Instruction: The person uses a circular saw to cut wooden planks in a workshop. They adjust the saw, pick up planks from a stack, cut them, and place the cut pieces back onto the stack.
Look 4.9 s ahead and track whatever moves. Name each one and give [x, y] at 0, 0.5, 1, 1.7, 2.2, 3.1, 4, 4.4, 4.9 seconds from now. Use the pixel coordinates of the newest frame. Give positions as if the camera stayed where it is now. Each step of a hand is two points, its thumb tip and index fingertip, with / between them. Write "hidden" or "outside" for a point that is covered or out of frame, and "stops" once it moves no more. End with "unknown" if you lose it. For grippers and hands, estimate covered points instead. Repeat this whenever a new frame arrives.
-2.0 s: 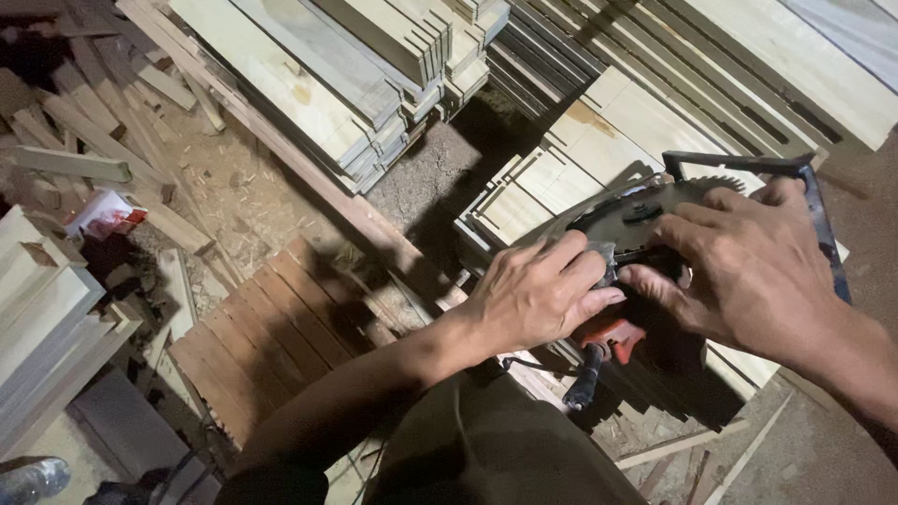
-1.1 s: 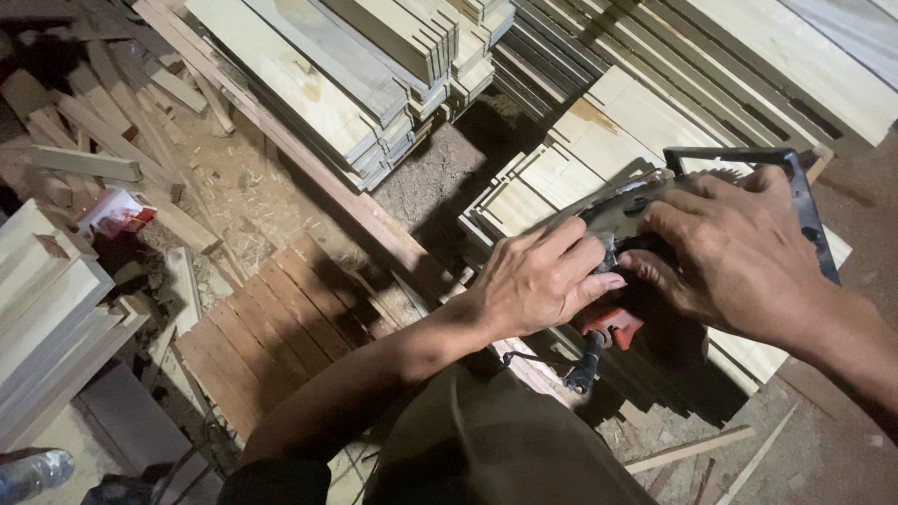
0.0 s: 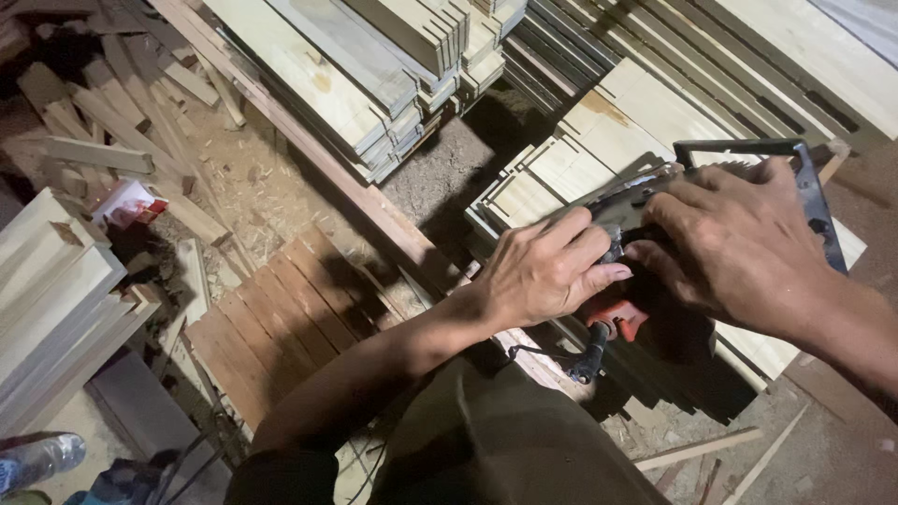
red and black circular saw: [651, 241] [651, 239] [652, 230] [650, 230] [648, 235] [666, 266] [666, 271] [659, 278] [666, 256]
left hand: [628, 276]/[596, 255] [630, 273]/[593, 256] [629, 278]/[599, 259] [615, 271]/[589, 253] [618, 257]/[603, 268] [622, 275]/[612, 257] [635, 276]/[626, 280] [621, 258]/[618, 283] [644, 257]/[613, 256]
right hand: [656, 259]/[662, 222] [651, 257]/[657, 209] [647, 255]/[681, 238] [652, 245]/[669, 223] [657, 254]/[664, 222] [660, 263]/[658, 215] [667, 267]/[660, 215] [659, 264]/[659, 213] [660, 238]/[674, 212]

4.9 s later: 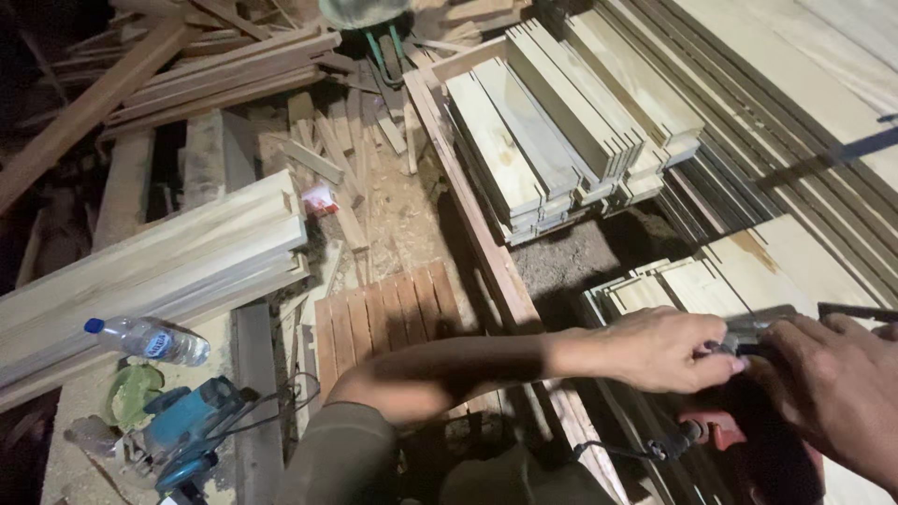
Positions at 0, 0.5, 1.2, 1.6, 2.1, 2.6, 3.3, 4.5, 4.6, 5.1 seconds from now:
red and black circular saw: [758, 386] [760, 400] [801, 424] [858, 482] [856, 481] [843, 462] outside [870, 429] [843, 423] [868, 425]
left hand: [735, 372]/[702, 366] [739, 364]/[756, 344] [752, 368]/[751, 340] [765, 364]/[722, 381] [771, 369]/[720, 372] [782, 394]/[728, 384] [763, 400]/[717, 402] [700, 408]/[710, 395] [679, 393]/[679, 390] [730, 393]/[742, 412]
right hand: [756, 370]/[776, 351] [757, 360]/[762, 338] [791, 367]/[812, 352] [781, 387]/[805, 373] [789, 392]/[815, 376] [805, 396]/[819, 378] [851, 414]/[877, 369] outside/[845, 501] outside/[854, 504] [770, 498]/[864, 467]

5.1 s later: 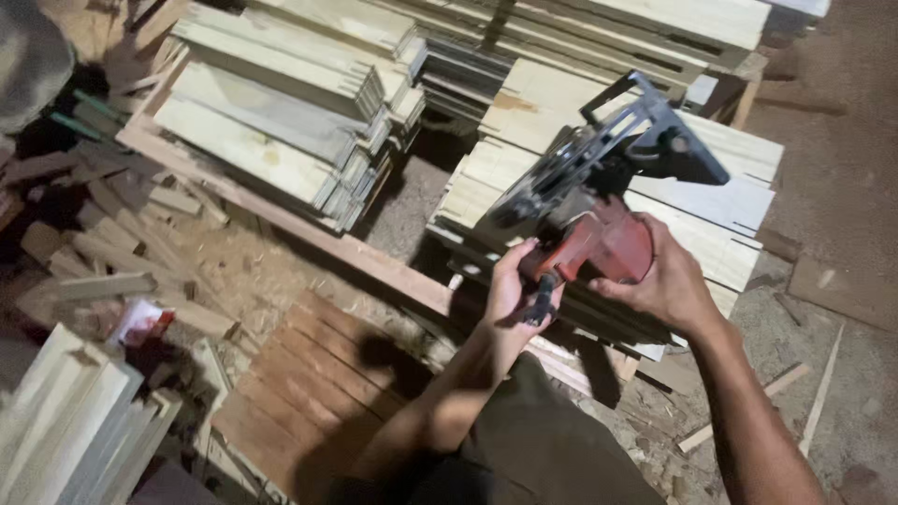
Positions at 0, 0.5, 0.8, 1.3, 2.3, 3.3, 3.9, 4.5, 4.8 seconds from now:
red and black circular saw: [589, 196] [558, 173] [290, 277] [258, 393] [295, 377] [289, 339] stops
bundle of slotted planks with brown stain: [484, 208] [484, 208] [484, 208] [484, 208] [484, 208] [560, 253] [584, 263] [569, 271] [574, 256]
left hand: [530, 233]/[545, 241] [473, 210]/[486, 226] [304, 252]/[291, 236] [240, 385]/[241, 380] [278, 397]/[277, 402] [425, 231]/[414, 207] [443, 206]/[425, 189] [396, 242]/[379, 214] [248, 375]/[229, 392]
right hand: [598, 286]/[635, 214] [540, 270]/[562, 240] [460, 380]/[458, 360] [524, 427]/[533, 428] [542, 298]/[544, 290] [670, 282]/[708, 299] [702, 324]/[756, 313] [663, 327]/[698, 312] [599, 302]/[632, 264]

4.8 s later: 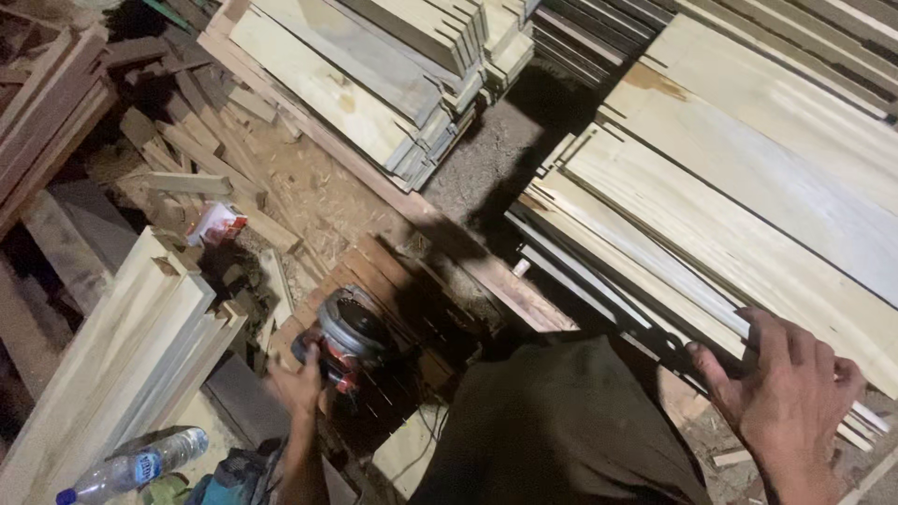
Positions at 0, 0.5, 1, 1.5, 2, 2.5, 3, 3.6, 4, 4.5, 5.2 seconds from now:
red and black circular saw: [347, 337] [334, 337] [389, 330] [486, 377] [515, 380] [523, 358] [500, 357] [490, 338] [470, 322] [458, 293] [432, 318]
bundle of slotted planks with brown stain: [673, 288] [655, 279] [671, 289] [680, 312] [687, 310] stops
left hand: [302, 343]/[284, 354] [325, 334]/[324, 349] [366, 345]/[365, 325] [408, 373]/[405, 340] [421, 360]/[421, 362] [377, 330]/[414, 305] [457, 332]/[484, 317] [457, 325]/[475, 321] [454, 325]/[467, 325] [459, 330]/[468, 335] [438, 341]/[454, 342]
right hand: [698, 359]/[755, 324] [671, 336]/[733, 309] [682, 339]/[743, 321] [679, 346]/[737, 329] [676, 344]/[737, 328] [663, 382]/[614, 367] [613, 417]/[610, 425] [615, 413]/[601, 427] [531, 456]/[570, 445] [492, 421]/[523, 450] [441, 444]/[470, 467]

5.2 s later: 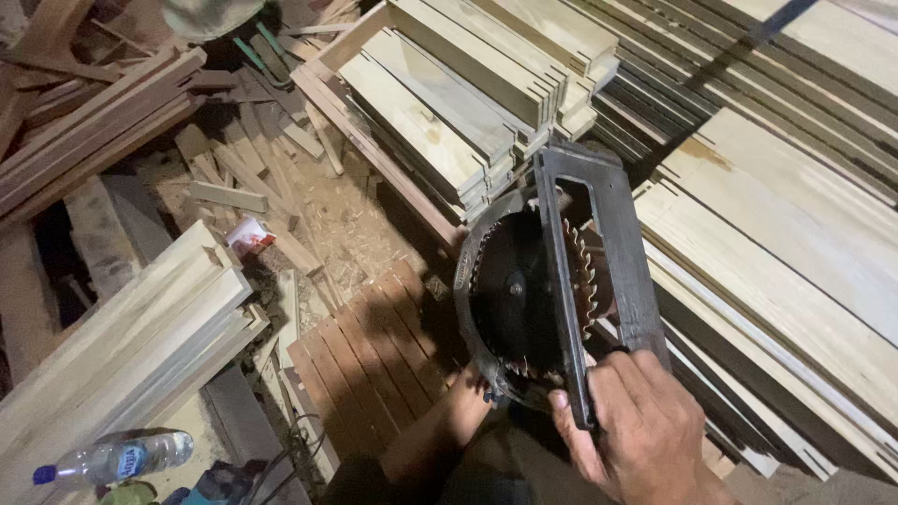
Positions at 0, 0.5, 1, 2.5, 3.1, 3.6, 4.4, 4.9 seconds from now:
red and black circular saw: [547, 288] [479, 317] [420, 313] [363, 305] [384, 292] [398, 298] [385, 334] [400, 335]
bundle of slotted planks with brown stain: [765, 344] [765, 344] [765, 344] [765, 344] [765, 344] [765, 344] [709, 321] [817, 291]
left hand: [467, 363]/[484, 366] [499, 317]/[515, 326] [518, 288]/[535, 296] [405, 246]/[418, 251] [416, 250]/[420, 264] [420, 300]/[422, 303] [373, 343]/[378, 346] [376, 344]/[375, 353]
right hand: [561, 385]/[594, 404] [536, 398]/[566, 404] [538, 386]/[572, 394] [596, 285]/[586, 297] [585, 296]/[575, 309] [591, 358]/[589, 362] [679, 337]/[726, 333] [804, 330]/[856, 328]

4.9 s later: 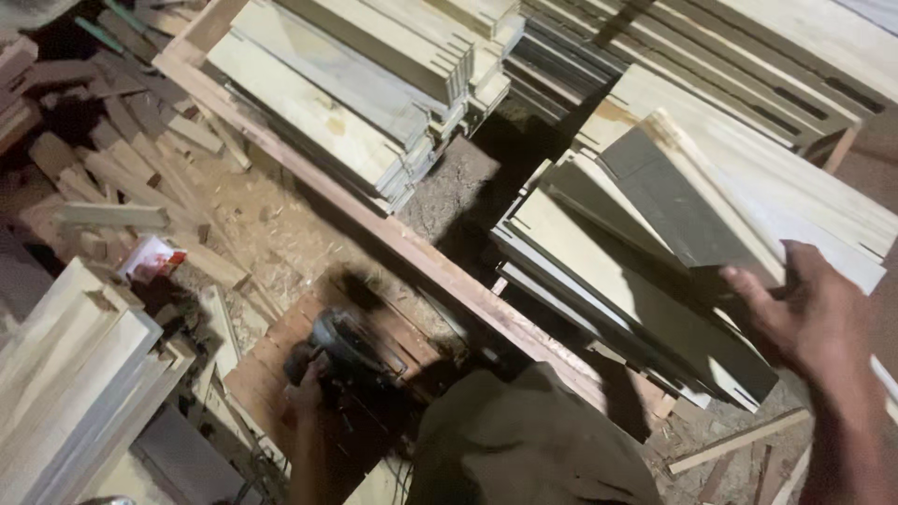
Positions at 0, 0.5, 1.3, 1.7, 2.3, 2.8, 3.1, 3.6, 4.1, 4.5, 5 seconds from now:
bundle of slotted planks with brown stain: [744, 245] [726, 295] [758, 246] [605, 265] [343, 98] [335, 56] stops
bundle of pale slotted planks: [603, 161] [603, 161] [603, 161] [603, 161] [603, 161] [682, 260] [692, 273] [444, 206] [304, 98] [312, 96] [312, 96]
left hand: [322, 353]/[322, 362] [311, 358]/[316, 366] [291, 361]/[266, 371] [546, 338]/[537, 311] [362, 121]/[342, 132] [532, 191]/[513, 165] [574, 200]/[535, 158] [462, 203]/[389, 191] [309, 95]/[262, 82] [503, 221]/[474, 195] [545, 218]/[503, 194]
right hand: [734, 281]/[775, 271] [757, 284]/[735, 287] [778, 269]/[784, 262] [632, 246]/[633, 243] [753, 312]/[787, 305] [802, 344]/[790, 355] [773, 353]/[758, 359] [543, 295]/[557, 289] [746, 345]/[804, 355] [744, 345]/[740, 354] [746, 350]/[738, 354]

